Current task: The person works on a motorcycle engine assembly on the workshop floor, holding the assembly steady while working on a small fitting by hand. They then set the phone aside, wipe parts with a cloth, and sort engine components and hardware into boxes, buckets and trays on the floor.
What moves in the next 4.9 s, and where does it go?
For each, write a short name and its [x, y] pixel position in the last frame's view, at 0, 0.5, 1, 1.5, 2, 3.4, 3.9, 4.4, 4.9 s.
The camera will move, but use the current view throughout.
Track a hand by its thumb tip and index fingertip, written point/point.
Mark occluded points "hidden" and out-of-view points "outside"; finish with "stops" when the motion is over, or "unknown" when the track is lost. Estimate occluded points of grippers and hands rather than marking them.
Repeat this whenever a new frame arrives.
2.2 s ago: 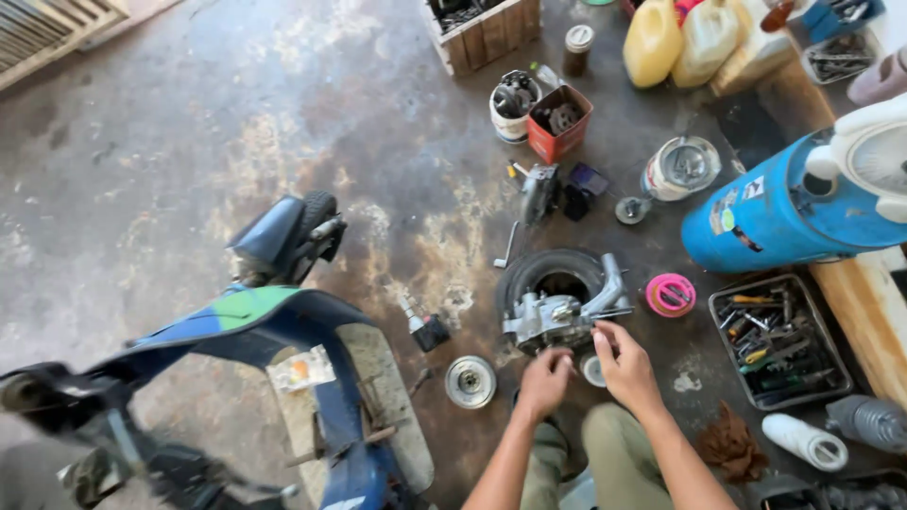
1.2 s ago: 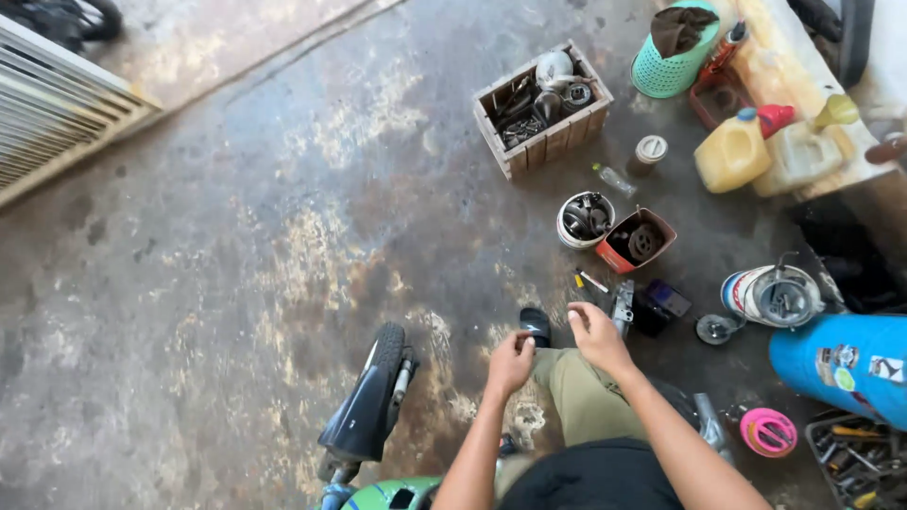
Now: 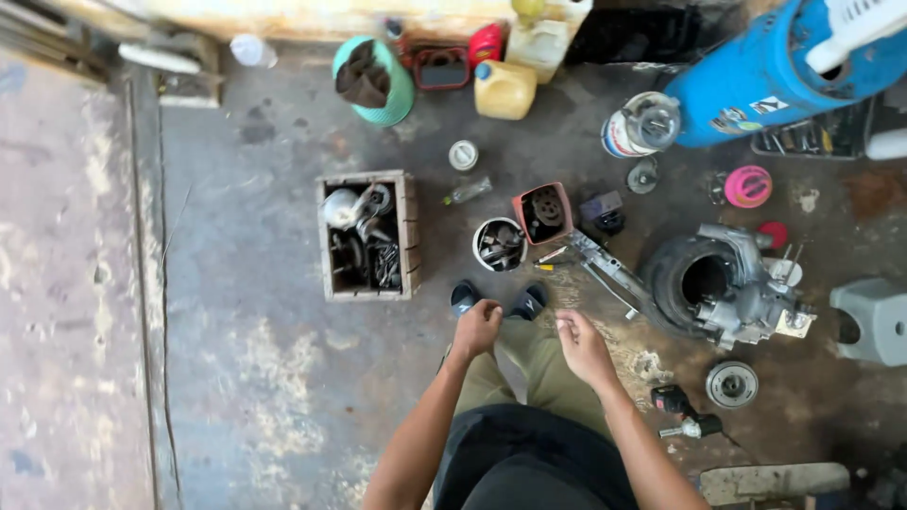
red square tin: [543, 214] [543, 214] [543, 214] [543, 214] [543, 214] [543, 214] [510, 224] [512, 226] [503, 219]
perforated metal clutch basket: [547, 207] [547, 207] [547, 207] [547, 207] [547, 207] [512, 205] [530, 203] [534, 212] [531, 218]
left hand: [498, 312]/[498, 308] [517, 265]/[517, 264] [474, 222]/[474, 223] [484, 209]/[485, 210] [471, 218]/[475, 215] [488, 195]/[493, 193] [494, 204]/[498, 199] [494, 206]/[502, 202] [484, 203]/[493, 197]
right hand: [560, 325]/[556, 317] [590, 288]/[588, 284] [543, 231]/[539, 229] [539, 247]/[538, 244] [544, 255]/[545, 247] [514, 217]/[519, 209] [532, 210]/[534, 206] [532, 221]/[535, 216] [531, 225]/[533, 220]

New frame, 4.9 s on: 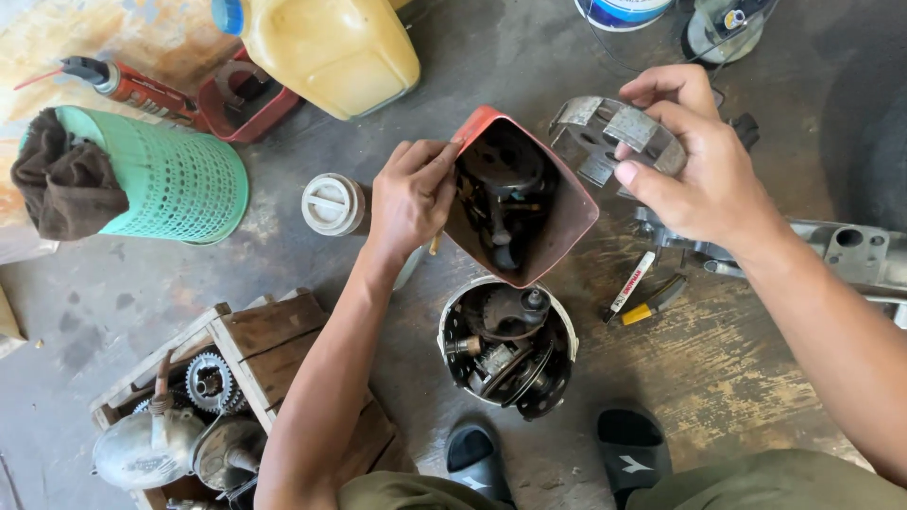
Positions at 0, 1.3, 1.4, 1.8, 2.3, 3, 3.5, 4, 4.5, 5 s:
red square tin: [519, 198] [492, 230] stops
perforated metal clutch basket: [615, 139] [480, 198] stops
flat metal disc with brass hub: [522, 374] [522, 374] [522, 374] [532, 363] [528, 349] [536, 341] [569, 301] [566, 300] [564, 303] [554, 316]
round metal clutch drum assembly: [493, 361] [493, 361] [493, 361] [502, 346] [500, 330] [497, 330] [490, 338] [491, 350] [411, 379] [388, 414]
right hand: [622, 174]/[624, 157] [513, 201]/[509, 156] [519, 236]/[514, 224] [571, 418]/[531, 369] [551, 390]/[536, 381] [555, 367]/[551, 369] [587, 336]/[581, 332] [589, 331]/[579, 324] [587, 328]/[583, 316] [572, 333]/[571, 324]

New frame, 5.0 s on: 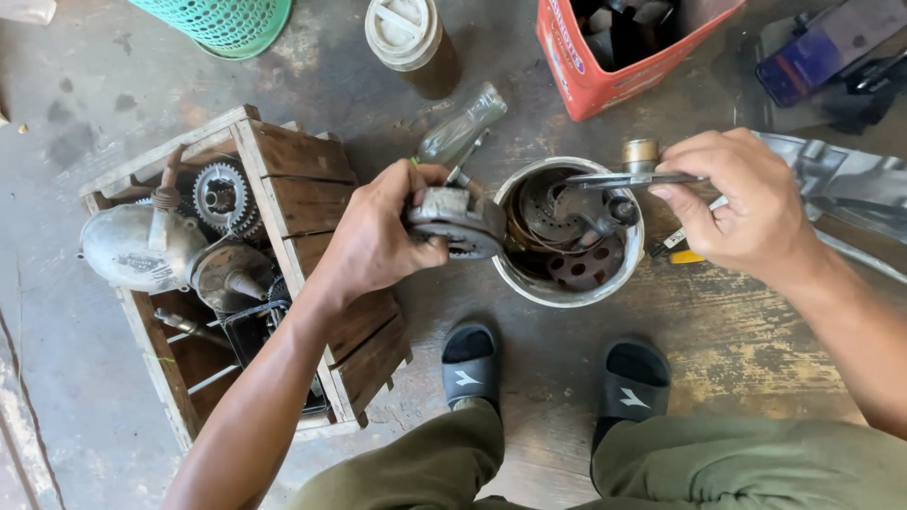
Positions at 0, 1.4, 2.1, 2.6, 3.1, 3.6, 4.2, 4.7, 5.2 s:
flat metal disc with brass hub: [638, 174] [550, 276] [543, 270] [547, 274] [515, 264] [515, 264] [515, 264] [515, 264] hidden
round metal clutch drum assembly: [456, 222] [528, 241] [502, 245] [514, 248] [491, 267] [491, 267] [491, 267] hidden hidden
left hand: [445, 245]/[415, 205] [509, 262]/[491, 219] [477, 258]/[461, 222] [491, 261]/[475, 214] [490, 172]/[502, 183] [681, 106]/[675, 195] [778, 3]/[747, 62] outside outside
right hand: [658, 187]/[669, 168] [590, 280]/[577, 275] [597, 285]/[588, 273] [596, 295]/[584, 280] [641, 315]/[632, 281] [825, 283]/[872, 229] [884, 98]/outside outside outside

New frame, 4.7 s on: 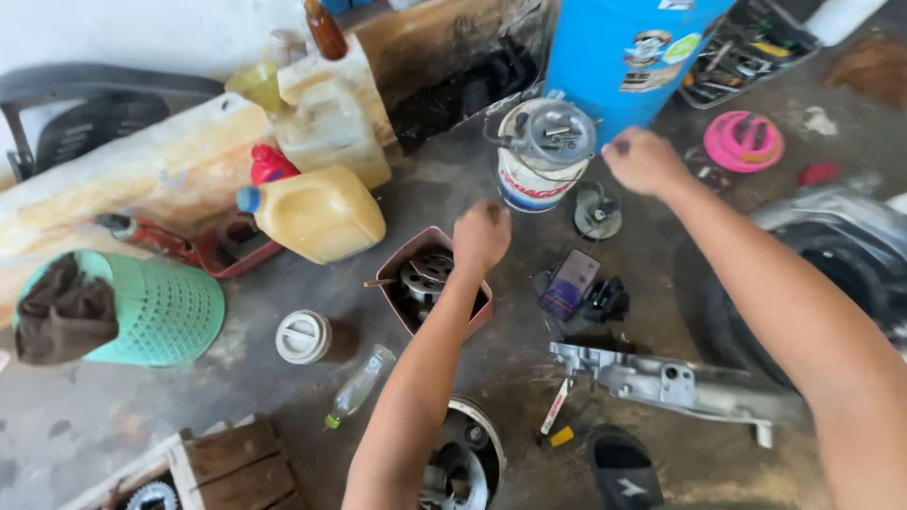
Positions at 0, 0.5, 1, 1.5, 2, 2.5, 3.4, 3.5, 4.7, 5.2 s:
round grey engine cover with hose: [556, 135] [562, 108] [559, 110] [560, 104] [553, 63] [676, 132] [666, 191] [664, 193] [681, 183] [681, 183]
white paint bucket with stained lid: [539, 163] [539, 163] [539, 163] [539, 163] [539, 163] [559, 157] [549, 156] stops
thin black cable: hidden [526, 214] [515, 193] [515, 172] [503, 236] [516, 237] [543, 238] stops
left hand: [509, 214]/[499, 211] [491, 135]/[481, 111] [473, 120]/[472, 115] [478, 100]/[477, 95] [487, 211]/[481, 204] [526, 168]/[509, 173] [515, 176]/[499, 180] [514, 171]/[500, 182] [514, 172]/[499, 186] [517, 171]/[494, 186]
right hand: [608, 151]/[617, 151] [598, 104]/[609, 99] [591, 110]/[597, 108] [597, 100]/[599, 99] [591, 65]/[591, 66] [714, 143]/[711, 148] [686, 208]/[684, 213] [687, 214]/[692, 223] [571, 140]/[586, 122] [573, 130]/[588, 127]

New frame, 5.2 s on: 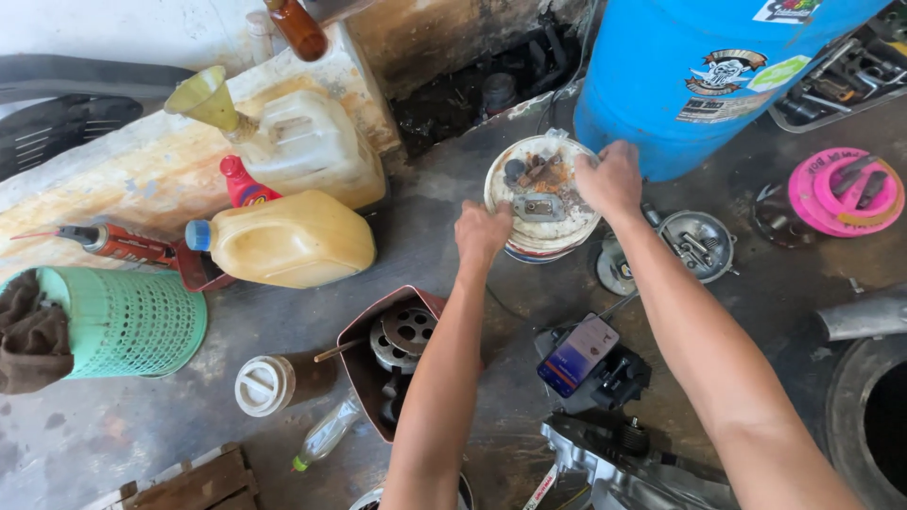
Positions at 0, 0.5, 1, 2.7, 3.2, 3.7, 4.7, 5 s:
white paint bucket with stained lid: [543, 195] [553, 197] [556, 194] [547, 211] [478, 307] outside outside outside
left hand: [507, 204]/[480, 214] [517, 153]/[512, 152] [514, 148]/[511, 151] [496, 179]/[484, 201] unknown
right hand: [584, 163]/[603, 161] [576, 146]/[587, 146] [576, 142]/[586, 138] [587, 172]/[593, 174] unknown

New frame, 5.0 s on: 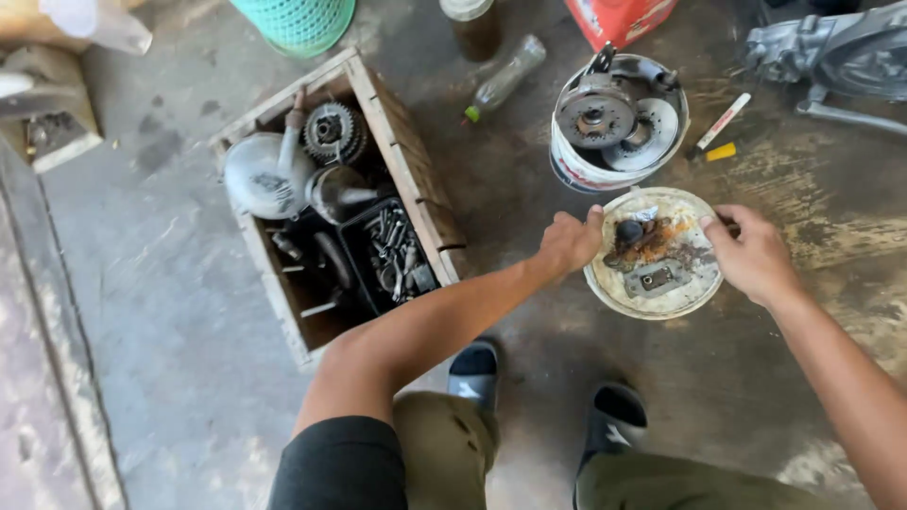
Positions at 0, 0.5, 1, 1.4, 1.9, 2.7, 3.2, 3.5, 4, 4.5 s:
white paint bucket with stained lid: [655, 254] [633, 210] [623, 208] [627, 214] [626, 214] [641, 220] [643, 227] [646, 230] [641, 231] [640, 234]
left hand: [597, 207]/[570, 230] [583, 194]/[575, 218] [554, 208]/[560, 219] [563, 222]/[563, 214] [562, 227]/[563, 214] [575, 232]/[572, 219] [578, 241]/[576, 197] [577, 248]/[588, 194] stops
right hand: [712, 220]/[718, 209] [687, 188]/[697, 170] [565, 248]/[580, 227] [573, 230]/[577, 223] [576, 239]/[579, 233] [592, 255]/[599, 241] [585, 250]/[592, 228] stops

